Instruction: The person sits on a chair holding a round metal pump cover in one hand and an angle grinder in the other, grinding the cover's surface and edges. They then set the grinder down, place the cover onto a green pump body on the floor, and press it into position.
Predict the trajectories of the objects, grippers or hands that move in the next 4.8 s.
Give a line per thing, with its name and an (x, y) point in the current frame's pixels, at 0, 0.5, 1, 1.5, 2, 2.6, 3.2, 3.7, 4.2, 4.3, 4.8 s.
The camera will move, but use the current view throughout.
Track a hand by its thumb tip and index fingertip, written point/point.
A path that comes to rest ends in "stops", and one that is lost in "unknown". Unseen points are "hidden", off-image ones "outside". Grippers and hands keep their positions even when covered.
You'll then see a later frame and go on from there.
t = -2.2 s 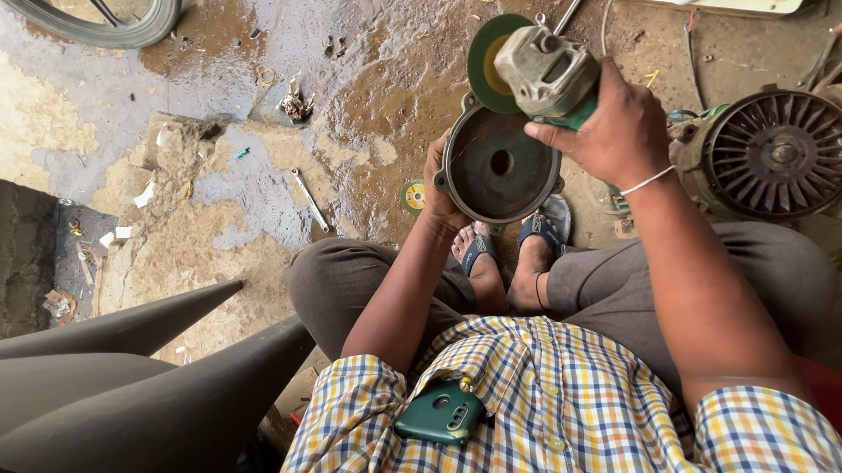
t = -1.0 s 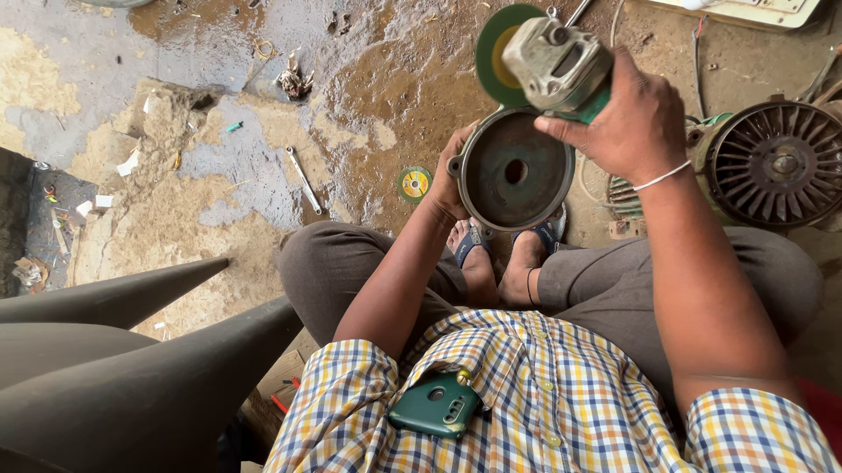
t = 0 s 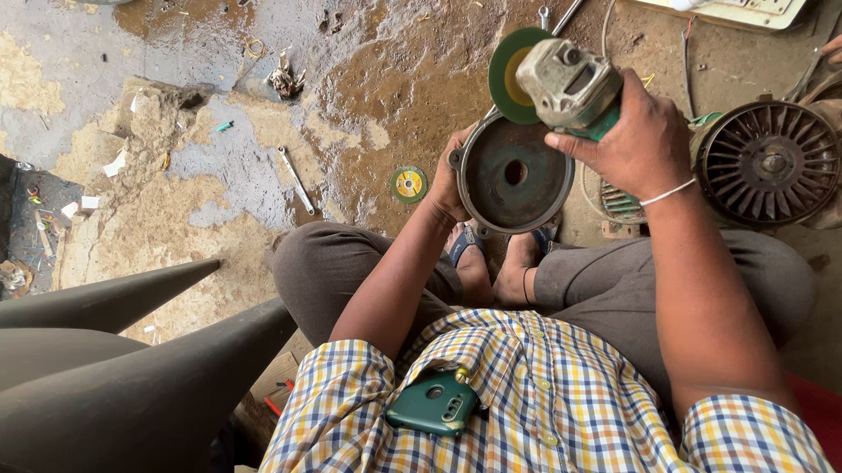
round metal pump cover: (516, 172) (513, 178) (513, 180) (511, 180) (510, 180) (507, 144) (440, 86) (415, 77) (397, 79) stops
green angle grinder: (579, 100) (580, 93) (557, 105) (558, 103) (558, 101) (669, 55) (640, 91) (595, 118) (537, 152) (533, 155) (529, 156)
left hand: (483, 130)/(508, 126) (479, 128)/(507, 131) (480, 134)/(511, 133) (482, 130)/(511, 135) (485, 134)/(511, 136) (468, 117)/(486, 107) (379, 102)/(416, 73) (347, 93)/(381, 63) (354, 97)/(375, 65) (360, 100)/(369, 65) (360, 103)/(369, 69)
right hand: (551, 142)/(609, 82) (545, 140)/(607, 81) (538, 151)/(589, 85) (534, 151)/(582, 80) (539, 151)/(589, 81) (625, 81)/(673, 38) (595, 116)/(640, 64) (561, 145)/(580, 120) (513, 187)/(537, 144) (510, 192)/(535, 147) (507, 191)/(535, 144)

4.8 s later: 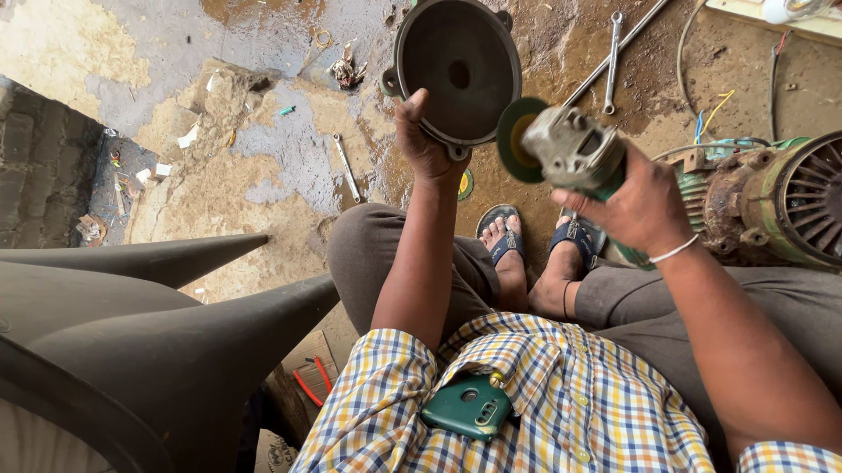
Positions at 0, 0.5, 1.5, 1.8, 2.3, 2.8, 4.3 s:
round metal pump cover: (458, 74) (457, 74) (466, 80) (467, 84) (474, 90) (477, 96) (503, 115)
green angle grinder: (584, 164) (584, 163) (598, 155) (605, 151) (614, 146) (626, 127) (653, 94)
left hand: (419, 97)/(432, 65) (409, 95)/(428, 73) (412, 95)/(432, 70) (411, 98)/(435, 73) (416, 98)/(439, 74) (416, 99)/(442, 76) (445, 109)/(472, 97)
right hand: (557, 198)/(592, 153) (559, 199)/(593, 144) (571, 193)/(610, 137) (576, 190)/(619, 137) (583, 185)/(628, 131) (592, 172)/(639, 124) (611, 131)/(664, 89)

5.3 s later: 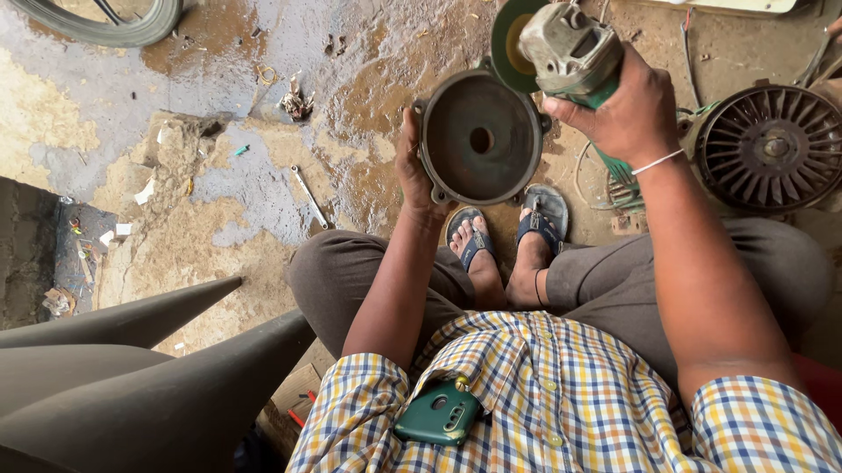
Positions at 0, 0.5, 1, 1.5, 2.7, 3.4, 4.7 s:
round metal pump cover: (480, 139) (477, 134) (437, 121) (443, 119) (481, 110) (480, 132) (505, 152)
green angle grinder: (580, 70) (628, 62) (620, 94) (574, 105) (594, 85) (589, 71) (574, 74)
left hand: (401, 115)/(442, 99) (405, 119)/(422, 99) (363, 126)/(396, 100) (375, 122)/(403, 100) (417, 117)/(453, 99) (422, 119)/(446, 106) (449, 123)/(477, 115)
right hand: (551, 108)/(594, 61) (592, 92)/(634, 41) (583, 128)/(621, 86) (541, 143)/(586, 101) (561, 117)/(594, 74) (547, 110)/(594, 58) (542, 115)/(584, 53)

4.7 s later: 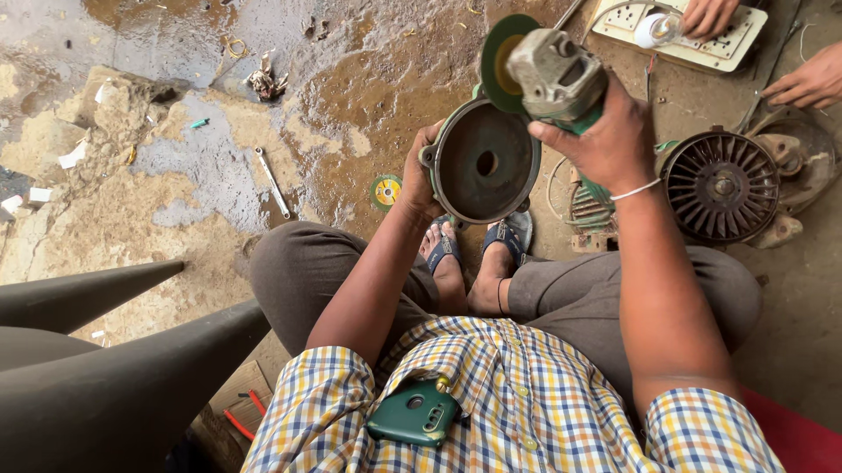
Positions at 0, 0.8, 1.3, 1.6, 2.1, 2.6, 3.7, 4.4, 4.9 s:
green angle grinder: (564, 95) (556, 97) (540, 104) (534, 105) (654, 69) (597, 106) (557, 97) (554, 98) (543, 100)
left hand: (434, 125)/(462, 121) (449, 132)/(478, 129) (453, 134)/(479, 136) (453, 133)/(481, 131) (419, 122)/(456, 117) (420, 128)/(454, 124) (433, 133)/(462, 129) (444, 135)/(467, 132) (437, 134)/(463, 135)
right hand: (531, 129)/(574, 77) (521, 136)/(563, 81) (513, 143)/(556, 90) (508, 146)/(552, 95) (616, 93)/(654, 57) (556, 136)/(608, 104) (527, 134)/(578, 88) (519, 137)/(570, 90) (518, 140)/(567, 92)

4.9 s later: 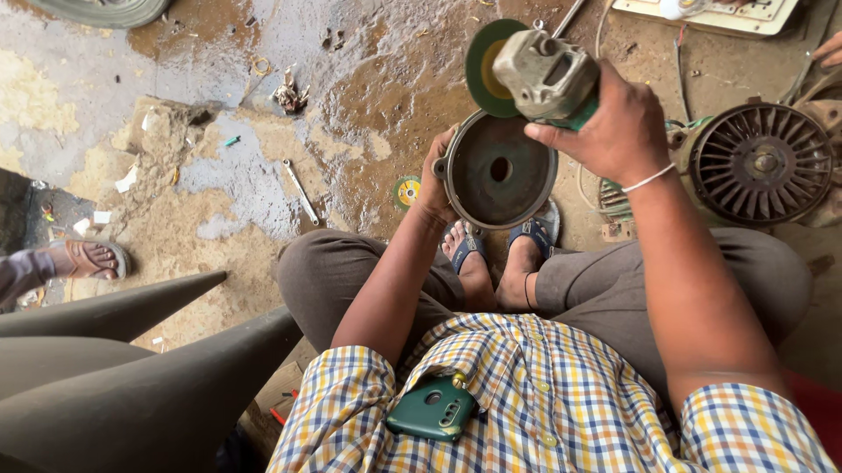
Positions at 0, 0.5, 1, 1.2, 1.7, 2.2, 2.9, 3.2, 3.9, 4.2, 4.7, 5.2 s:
round metal pump cover: (500, 169) (499, 172) (501, 176) (505, 175) (506, 173) (504, 165) (503, 152) (505, 152) (507, 152) (507, 150) (502, 145) (459, 124)
green angle grinder: (555, 88) (561, 85) (541, 99) (535, 102) (557, 86) (562, 88) (570, 92) (561, 103) (569, 92) (571, 93) (583, 92) (602, 77)
left hand: (452, 132)/(478, 131) (455, 130)/(483, 129) (461, 130)/(489, 131) (464, 135)/(491, 132) (461, 134)/(489, 134) (454, 132)/(488, 129) (451, 137)/(478, 121) (453, 138)/(479, 120) (458, 138)/(485, 121) (463, 138)/(486, 121) (448, 134)/(477, 114) (413, 105)/(434, 92)
right hand: (532, 132)/(582, 77) (527, 133)/(573, 74) (519, 142)/(564, 78) (516, 147)/(558, 79) (526, 133)/(571, 74) (532, 128)/(575, 76) (536, 130)/(582, 82) (532, 145)/(576, 97) (535, 133)/(576, 84) (538, 130)/(578, 84) (549, 121)/(590, 81) (569, 113)/(613, 66)

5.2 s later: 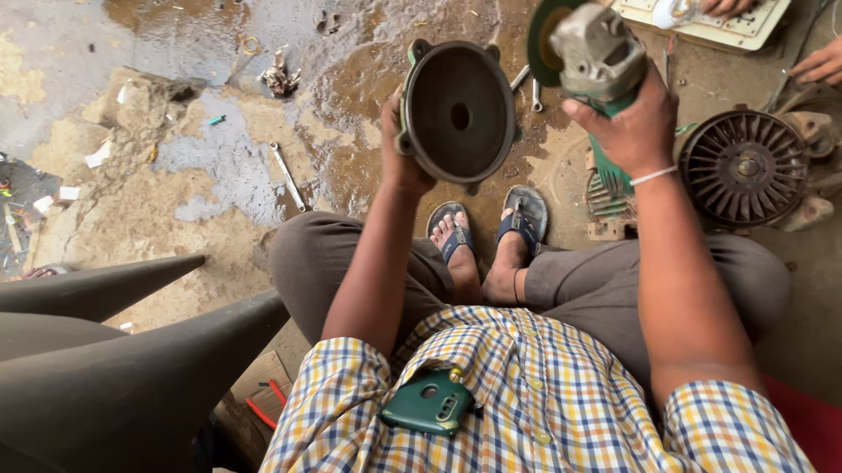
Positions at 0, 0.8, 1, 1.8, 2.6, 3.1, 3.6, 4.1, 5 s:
round metal pump cover: (458, 114) (460, 140) (456, 129) (435, 93) (426, 85) (482, 126) (488, 133) (488, 133) (488, 141)
green angle grinder: (600, 76) (578, 100) (574, 109) (545, 135) (511, 134) (571, 77) (544, 91) (567, 80) (531, 105)
left hand: (413, 92)/(434, 80) (417, 107)/(426, 96) (408, 102)/(422, 87) (375, 98)/(403, 72) (413, 106)/(411, 79) (429, 105)/(456, 94) (437, 108)/(472, 99) stops
right hand: (567, 109)/(611, 66) (549, 139)/(597, 89) (544, 149)/(595, 101) (521, 169)/(553, 126) (495, 162)/(502, 132) (532, 104)/(577, 62) (510, 126)/(551, 75) (526, 111)/(572, 65) (506, 143)/(551, 90)

